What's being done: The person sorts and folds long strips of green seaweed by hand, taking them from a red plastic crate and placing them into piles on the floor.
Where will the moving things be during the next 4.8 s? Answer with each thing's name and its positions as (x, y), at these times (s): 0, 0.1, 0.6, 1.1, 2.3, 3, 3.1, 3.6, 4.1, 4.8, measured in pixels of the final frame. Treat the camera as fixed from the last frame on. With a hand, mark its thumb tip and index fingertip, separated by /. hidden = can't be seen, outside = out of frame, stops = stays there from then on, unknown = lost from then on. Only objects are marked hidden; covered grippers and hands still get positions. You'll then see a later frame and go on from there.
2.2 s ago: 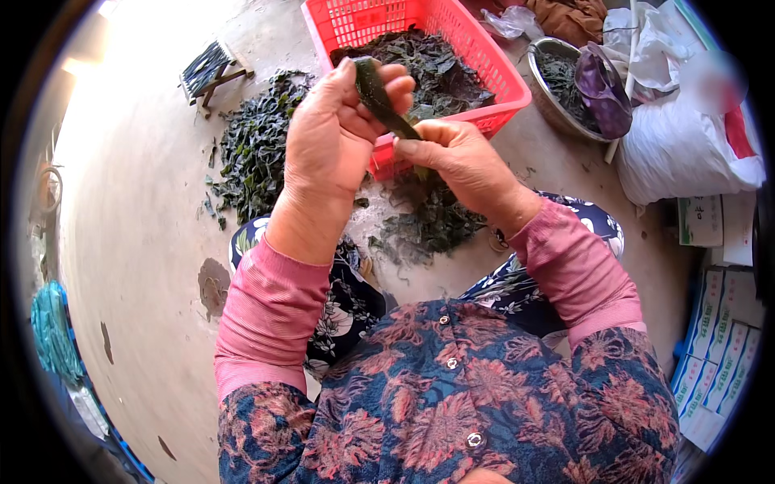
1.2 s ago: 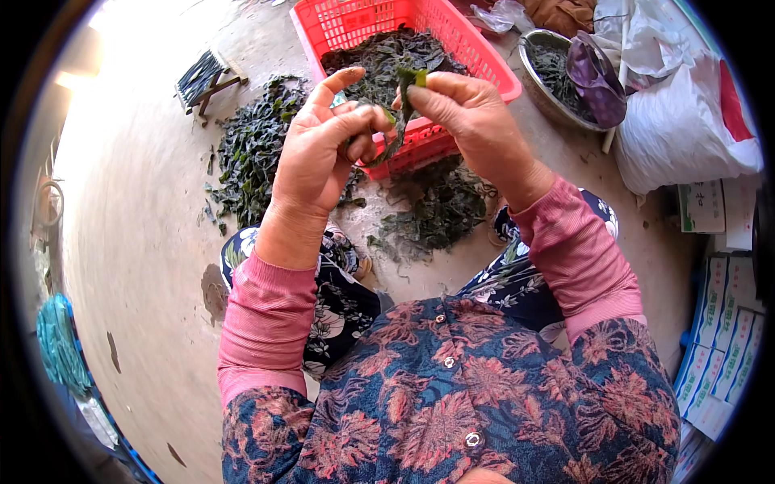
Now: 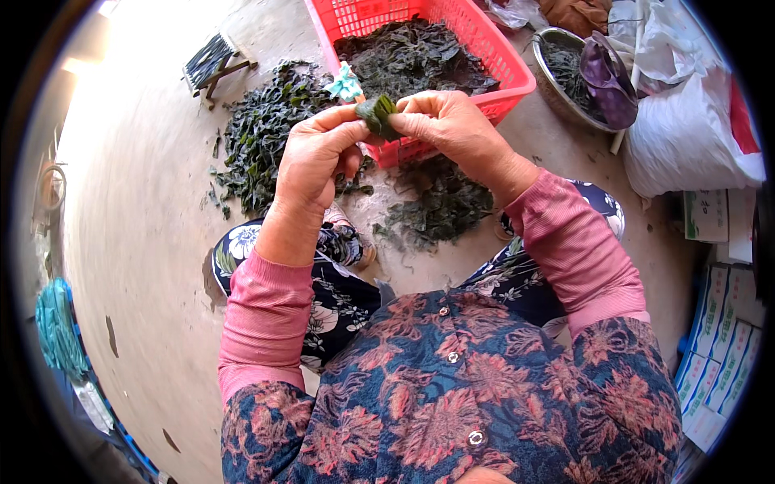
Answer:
long green seaweed strip: (378, 116) (374, 111) (375, 125) (373, 120) (436, 80) (421, 92) (416, 102) (389, 91) (397, 101) (415, 131)
left hand: (364, 122)/(373, 113) (351, 118)/(359, 110) (371, 129)/(372, 121) (320, 119)/(324, 133) (374, 102)/(429, 139) (412, 104)/(426, 96) (407, 120)/(426, 102) (376, 85)/(381, 103) (384, 106)/(391, 95) (307, 154)/(310, 151)
right hand: (392, 121)/(398, 131) (392, 118)/(399, 129) (379, 123)/(394, 138) (399, 96)/(418, 111) (458, 64)/(439, 60) (436, 77)/(426, 72) (422, 85)/(416, 86) (401, 103)/(402, 107) (404, 113)/(406, 122) (423, 160)/(425, 160)

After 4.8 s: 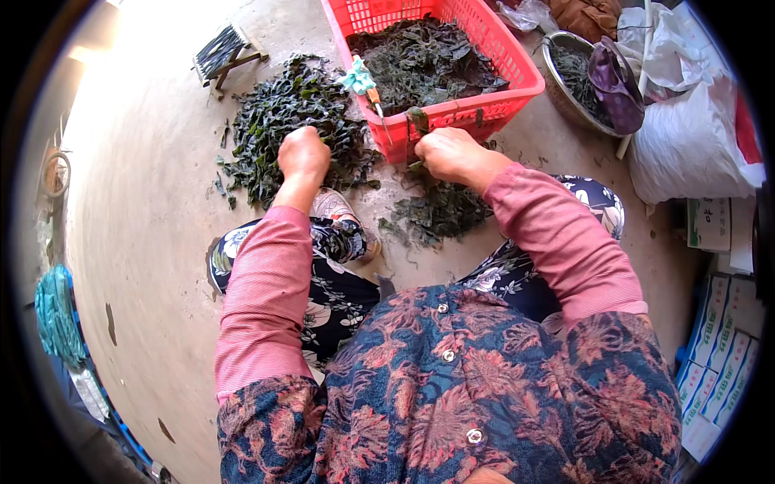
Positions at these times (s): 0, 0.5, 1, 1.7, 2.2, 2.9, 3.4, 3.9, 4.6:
long green seaweed strip: (418, 123) (435, 75) (412, 93) (395, 106) (382, 113) (413, 144) (421, 92) (405, 110) (402, 116)
left hand: (311, 143)/(314, 141) (389, 83)/(439, 115) (387, 56)/(409, 70) (380, 96)/(377, 107) (366, 106)/(371, 102) (305, 149)/(306, 140) (380, 102)/(436, 117) (344, 93)/(356, 89) (384, 116)/(386, 102)
right hand: (424, 152)/(426, 153) (455, 62)/(444, 56) (425, 74)/(421, 63) (398, 103)/(388, 96) (388, 123)/(396, 132) (421, 146)/(421, 144) (442, 75)/(420, 70) (439, 96)/(427, 92) (409, 119)/(419, 124)

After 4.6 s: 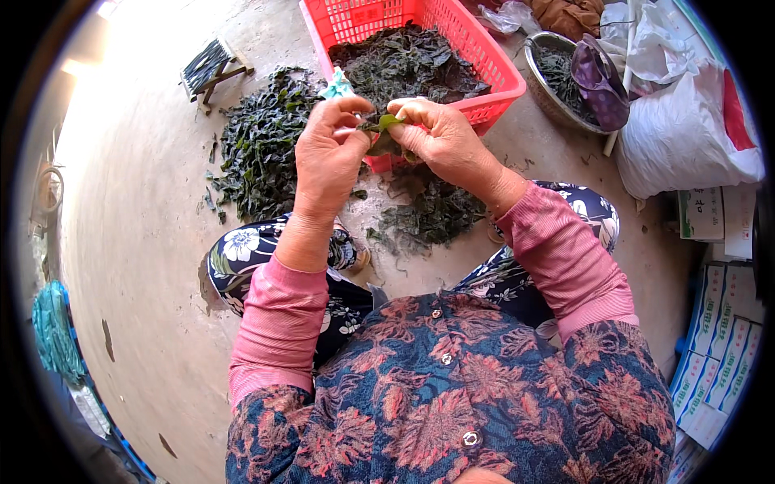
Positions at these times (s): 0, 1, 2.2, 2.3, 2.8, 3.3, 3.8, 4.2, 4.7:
long green seaweed strip: (384, 128) (358, 136) hidden hidden hidden hidden hidden hidden hidden
tangled seaweed clump: hidden hidden hidden hidden (419, 79) (439, 31) (418, 79) (418, 79) hidden
left hand: (366, 129)/(367, 115) (317, 130)/(319, 126) (295, 120)/(289, 86) (279, 120)/(281, 87) (271, 104)/(284, 104) (265, 82)/(284, 89) (258, 85)/(282, 96) (254, 134)/(277, 130) (247, 125)/(273, 125)
right hand: (391, 131)/(401, 135) (396, 134)/(404, 134) (454, 70)/(455, 66) (449, 56)/(452, 52) (391, 56)/(414, 39) outside (476, 42)/(486, 48) (425, 55)/(426, 51) (411, 28)/(411, 30)

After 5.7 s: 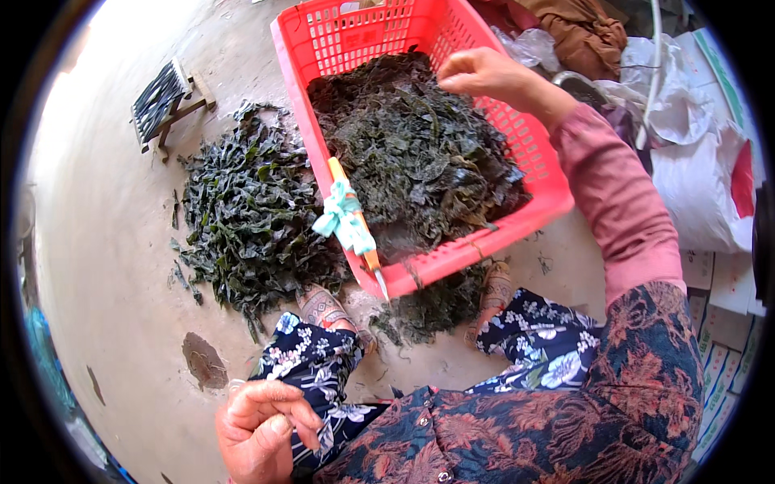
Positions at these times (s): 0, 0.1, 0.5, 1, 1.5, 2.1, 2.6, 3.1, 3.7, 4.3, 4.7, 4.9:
bunch of broad seaweed: hidden hidden (385, 95) (378, 96) (414, 52) (444, 142) (418, 155) (401, 157) (450, 79) (451, 144) (425, 162) (425, 162)
left hand: (278, 416)/(286, 390) (273, 392)/(283, 368) (246, 351)/(257, 336) (253, 344)/(261, 332) (257, 410)/(265, 377) (276, 472)/(283, 426) (268, 454)/(277, 410) (261, 428)/(272, 386) (252, 447)/(263, 405) (276, 475)/(283, 422) (271, 454)/(279, 410) (268, 443)/(281, 402)
right hand: (446, 89)/(446, 87) (411, 80)/(411, 74) (366, 87)/(373, 67) (371, 94)/(372, 86) (443, 26)/(440, 16) (534, 158)/(523, 149) (436, 114)/(436, 110) (392, 114)/(407, 109) (561, 12)/(539, 6) (519, 116)/(525, 110) (410, 110)/(416, 93) (416, 97)/(424, 95)

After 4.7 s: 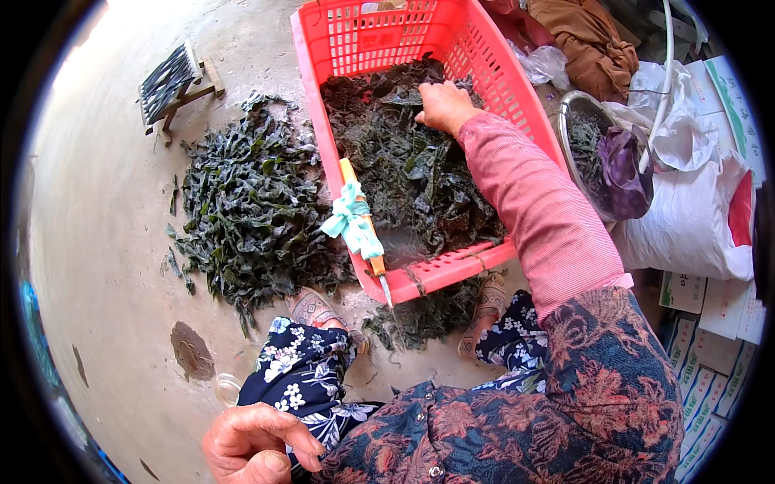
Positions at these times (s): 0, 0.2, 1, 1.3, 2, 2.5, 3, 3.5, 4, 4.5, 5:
long green seaweed strip: (409, 104) (415, 99) (660, 142) (756, 271) (728, 249) (725, 204) (666, 172) (558, 310) (513, 280) (556, 361) (541, 349)
left hand: (276, 459)/(284, 413) (272, 447)/(286, 404) (348, 453)/(356, 421) (546, 354)/(549, 259) (601, 237)/(630, 157) (570, 240)/(574, 157) (600, 290)/(587, 234) (600, 275)/(605, 264) (449, 192)/(480, 192) (567, 355)/(566, 346) (503, 359)/(544, 323)

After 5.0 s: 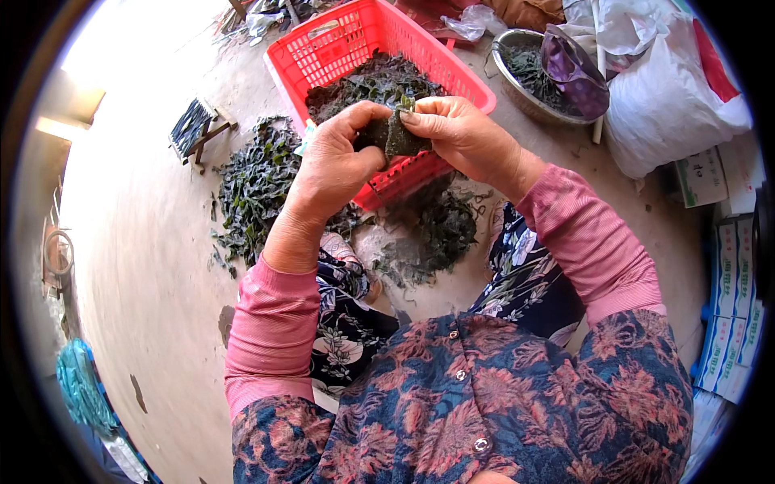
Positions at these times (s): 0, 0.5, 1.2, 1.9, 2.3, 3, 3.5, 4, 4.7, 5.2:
long green seaweed strip: (397, 133) (383, 139) (375, 152) (345, 164) (339, 183) (364, 196) (328, 161) (332, 147) (376, 165) (368, 158)
left hand: (381, 154)/(392, 118) (373, 134)/(378, 144) (361, 151)/(367, 143) (282, 152)/(282, 154) (285, 197)/(284, 196) (343, 157)/(373, 178) (288, 114)/(319, 101) (265, 119)/(282, 114) (378, 186)/(386, 161) (352, 155)/(357, 162)
right hand: (407, 113)/(397, 132) (400, 145)/(411, 147) (392, 166)/(401, 164) (391, 172)/(396, 170) (375, 185)/(370, 182) (376, 193)/(362, 185) (363, 163)/(356, 143) (386, 178)/(379, 184) (380, 148)/(383, 157) (375, 163)/(384, 174)

